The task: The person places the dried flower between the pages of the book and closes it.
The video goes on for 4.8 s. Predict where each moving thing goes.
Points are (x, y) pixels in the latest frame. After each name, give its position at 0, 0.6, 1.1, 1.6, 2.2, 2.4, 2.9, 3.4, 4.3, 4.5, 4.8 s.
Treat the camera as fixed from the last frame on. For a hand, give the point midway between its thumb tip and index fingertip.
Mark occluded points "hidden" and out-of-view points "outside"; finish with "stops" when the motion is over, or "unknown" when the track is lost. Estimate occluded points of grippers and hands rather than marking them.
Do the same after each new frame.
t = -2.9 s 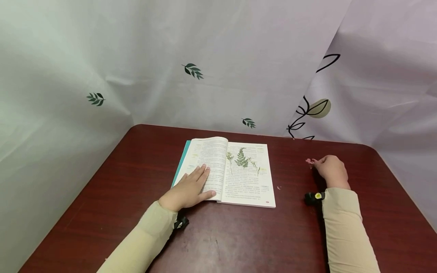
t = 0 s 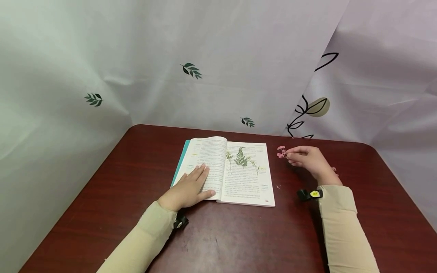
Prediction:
dense pink dried flower sprig: (282, 152) (276, 149) (268, 150) (255, 159) (244, 171) (240, 176) (238, 179) stops
right hand: (286, 155) (279, 151) (272, 153) (260, 162) (247, 175) (244, 178) (241, 181) (238, 181) (250, 170) (256, 165) (272, 158)

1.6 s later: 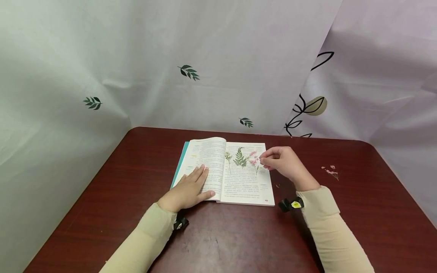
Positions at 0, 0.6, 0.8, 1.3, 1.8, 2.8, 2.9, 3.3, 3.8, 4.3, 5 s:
dense pink dried flower sprig: (254, 159) (243, 171) (240, 176) (237, 179) stops
right hand: (259, 161) (246, 174) (243, 177) (240, 181) (238, 181) (249, 170) (255, 165) (271, 157) (302, 153) (327, 160) (338, 177)

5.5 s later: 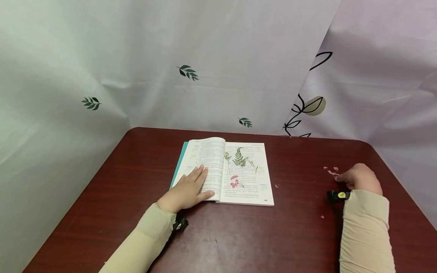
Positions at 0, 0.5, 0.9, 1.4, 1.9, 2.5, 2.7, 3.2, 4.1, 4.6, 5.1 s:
sparse pink dried flower sprig: (333, 171) (326, 169) (325, 168) (324, 166) (319, 163) (312, 158) (310, 156) (299, 154) (280, 156) (271, 159) (261, 164)
right hand: (342, 183) (336, 178) (337, 179) (336, 175) (330, 169) (321, 165) (318, 162) (307, 160) (290, 161) (280, 165) (270, 169)

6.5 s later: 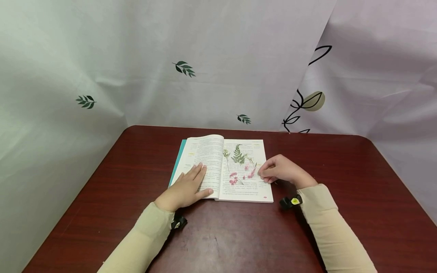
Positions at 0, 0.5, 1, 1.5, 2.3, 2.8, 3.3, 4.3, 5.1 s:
right hand: (258, 177) (258, 178) (258, 182) (257, 183) (259, 174) (255, 167) (248, 164) (211, 183) (212, 184)

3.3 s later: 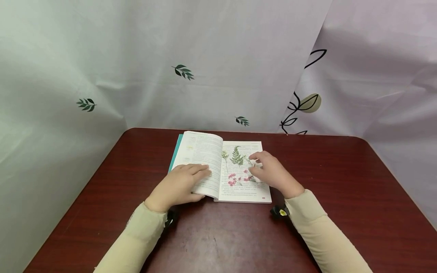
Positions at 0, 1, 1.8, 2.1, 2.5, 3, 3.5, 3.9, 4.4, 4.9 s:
illustrated paperback book: (221, 168) (223, 164) (225, 163) (227, 163) (231, 163) (237, 165) (239, 165) (240, 165) (243, 166) (242, 169)
left hand: (203, 185) (204, 181) (192, 161) (199, 163) (203, 166) (214, 178) (220, 189) (221, 193) (221, 197) (225, 203)
right hand: (247, 165) (210, 184) (211, 184) (211, 184) (220, 168) (228, 157) (235, 153) (249, 153) (260, 164) (255, 176)

